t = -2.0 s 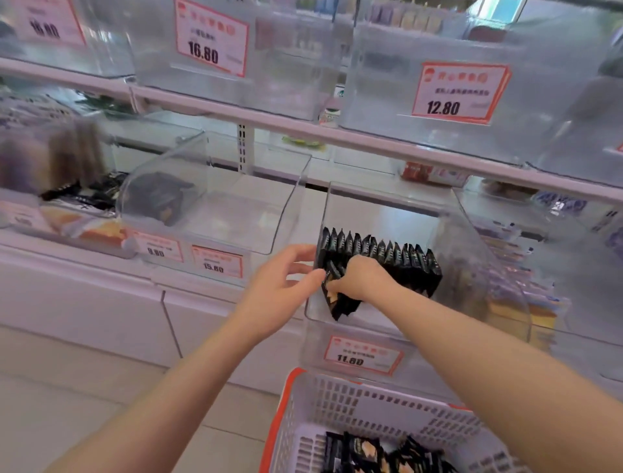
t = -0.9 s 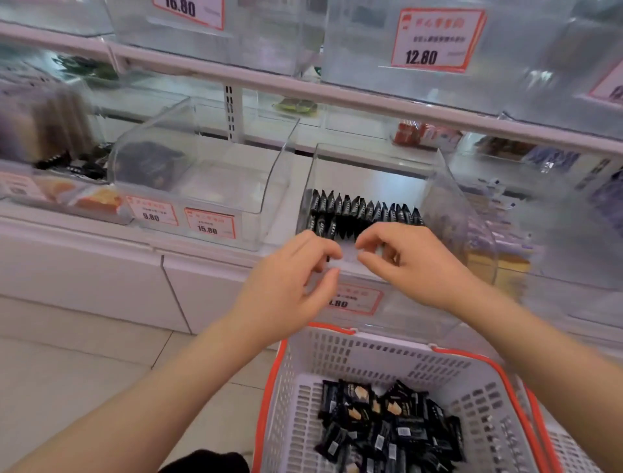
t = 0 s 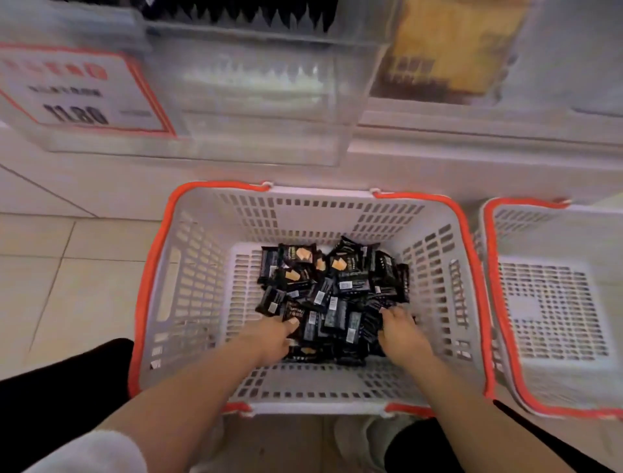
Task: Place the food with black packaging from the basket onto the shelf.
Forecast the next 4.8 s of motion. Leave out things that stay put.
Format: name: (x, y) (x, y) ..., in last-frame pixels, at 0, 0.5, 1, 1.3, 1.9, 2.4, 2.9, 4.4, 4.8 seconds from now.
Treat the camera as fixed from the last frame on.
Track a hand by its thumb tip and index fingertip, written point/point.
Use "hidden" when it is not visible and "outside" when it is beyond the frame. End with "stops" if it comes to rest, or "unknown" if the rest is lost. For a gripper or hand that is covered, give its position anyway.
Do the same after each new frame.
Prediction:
bunch of black snack packets: hidden hidden (299, 314) (301, 317) (328, 308) (313, 311) (322, 324) (303, 326) (309, 351)
left hand: (289, 337)/(292, 322) (293, 321)/(281, 318) (299, 316)/(293, 307) (299, 306)/(297, 307) (325, 310)/(333, 299) (309, 295)/(313, 289) (323, 325)/(324, 318) (299, 319)/(304, 302) (324, 345)/(316, 319)
right hand: (382, 327)/(383, 306) (370, 332)/(375, 307) (371, 319)/(376, 327) (372, 310)/(370, 303) (334, 323)/(339, 288) (346, 336)/(344, 299) (339, 333)/(347, 288) (339, 336)/(337, 328) (320, 337)/(331, 326)

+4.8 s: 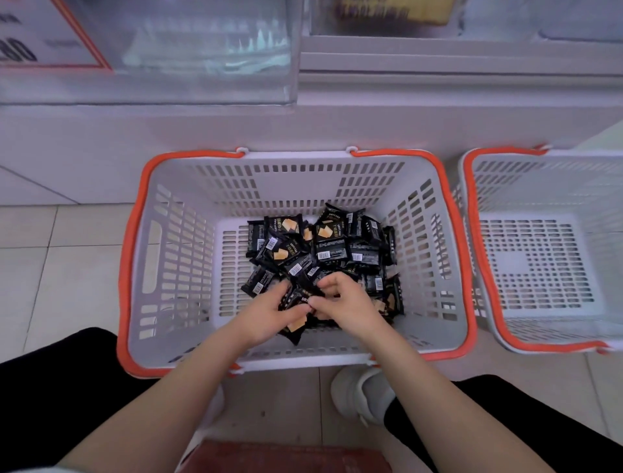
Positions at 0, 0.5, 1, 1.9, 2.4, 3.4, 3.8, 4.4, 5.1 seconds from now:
bunch of black snack packets: (297, 312) (280, 305) (278, 292) (243, 248) outside outside outside outside outside
left hand: (311, 305)/(303, 282) (291, 299)/(270, 276) (287, 279)/(281, 264) (220, 276)/(242, 232) unknown
right hand: (306, 297)/(316, 286) (356, 302)/(362, 295) (348, 287)/(345, 271) (357, 238)/(309, 228) unknown

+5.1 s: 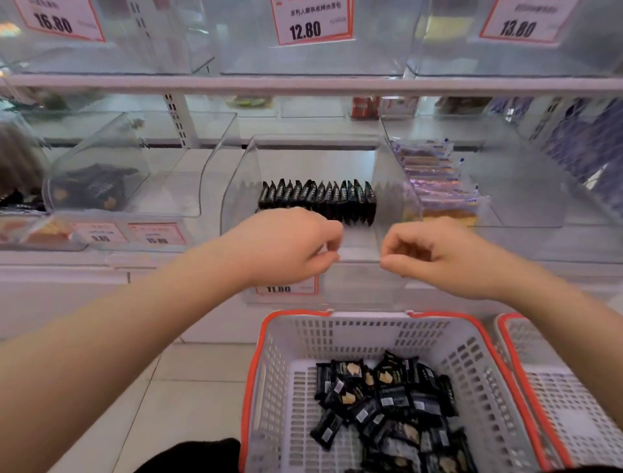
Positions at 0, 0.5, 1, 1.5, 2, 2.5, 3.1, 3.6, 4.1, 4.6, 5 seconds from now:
bunch of black snack packets: hidden hidden hidden (391, 381) (413, 399) (403, 410) (412, 421) (445, 387) (437, 344) (378, 282) (357, 208)
left hand: (341, 250)/(337, 247) (364, 416)/(357, 412) (355, 423)/(349, 422) (357, 401)/(348, 382) (381, 399)/(365, 385) (389, 389)/(393, 386) (381, 433)/(368, 420) (401, 363)/(401, 379) (405, 324)/(425, 333) (359, 259)/(368, 247) (316, 214)/(323, 209)
right hand: (377, 265)/(386, 271) (411, 413)/(424, 420) (394, 403)/(388, 382) (399, 402)/(387, 379) (416, 395)/(408, 391) (400, 395)/(399, 391) (409, 406)/(410, 400) (446, 373)/(440, 367) (452, 331)/(446, 315) (396, 273)/(377, 249) (349, 197)/(350, 207)

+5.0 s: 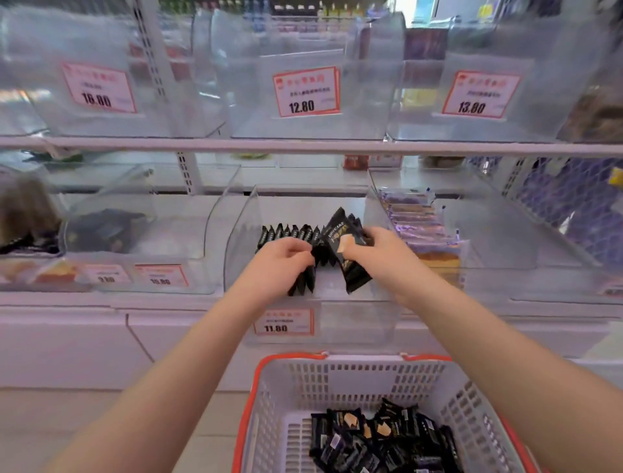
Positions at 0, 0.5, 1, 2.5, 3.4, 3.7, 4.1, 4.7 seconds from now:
bunch of black snack packets: (348, 249) (326, 270) (325, 266) (329, 276) stops
bunch of black snack packets: hidden hidden hidden hidden (412, 470) (418, 454) (418, 450) (403, 459)
left hand: (310, 255)/(317, 249) (324, 289)/(313, 266) (322, 283)/(317, 255) (380, 442)/(373, 436) (370, 472)/(356, 445) (380, 461)/(365, 450) (378, 443)/(392, 443) outside
right hand: (339, 239)/(340, 248) (314, 283)/(332, 277) (332, 277)/(336, 258) (448, 441)/(445, 439) outside/(413, 455) (424, 452)/(414, 448) (416, 443)/(409, 445) (409, 457)/(398, 449)

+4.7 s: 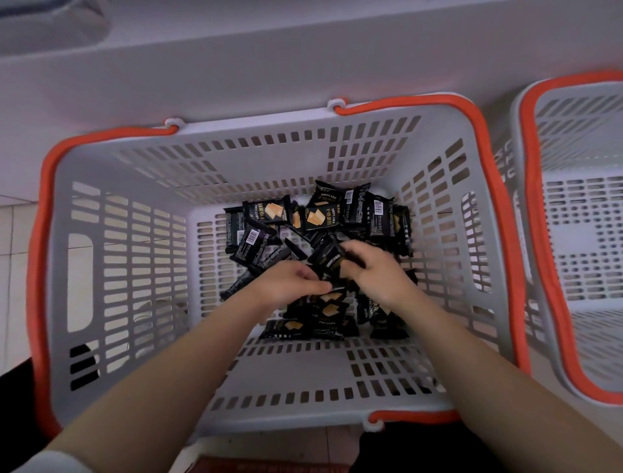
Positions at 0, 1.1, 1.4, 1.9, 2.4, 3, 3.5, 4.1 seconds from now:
bunch of black snack packets: (331, 258) (369, 242) (399, 226) hidden hidden hidden outside outside
left hand: (332, 283)/(325, 281) (336, 234)/(325, 203) (349, 208)/(341, 202) unknown
right hand: (339, 256)/(327, 247) (370, 236)/(371, 236) (398, 221)/(397, 221) unknown

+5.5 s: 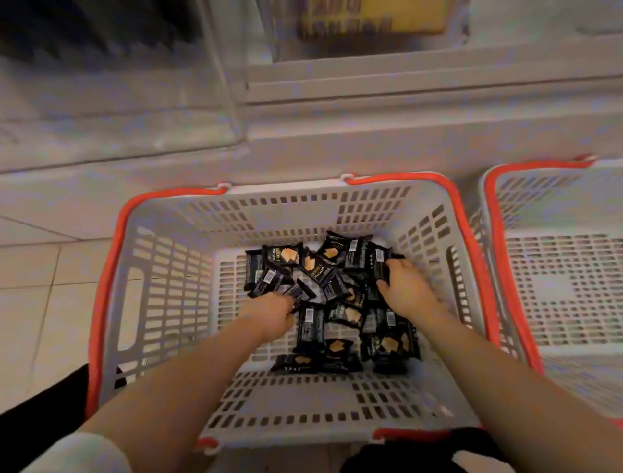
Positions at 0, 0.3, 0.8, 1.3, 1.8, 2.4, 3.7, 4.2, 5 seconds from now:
bunch of black snack packets: (379, 261) (375, 255) (373, 276) (355, 290) (331, 314) (333, 320) (331, 294) (312, 297) (306, 262)
black snack packet: hidden hidden (377, 261) (377, 261) (377, 261) (377, 261) (377, 261) (367, 256) (367, 251)
left hand: (293, 309)/(287, 309) (287, 308)/(282, 286) (293, 305)/(284, 288) (308, 286)/(326, 282) (314, 285)/(321, 314) (271, 334)/(255, 312) (291, 270)/(320, 291) (316, 295)/(308, 285) (309, 256)/(308, 246)
right hand: (378, 277)/(388, 263) (374, 271)/(384, 248) (376, 279)/(376, 266) (352, 288)/(351, 278) (334, 315)/(326, 302) (328, 316)/(330, 307) (330, 299)/(336, 284) (361, 264)/(367, 258) (372, 256)/(365, 249)

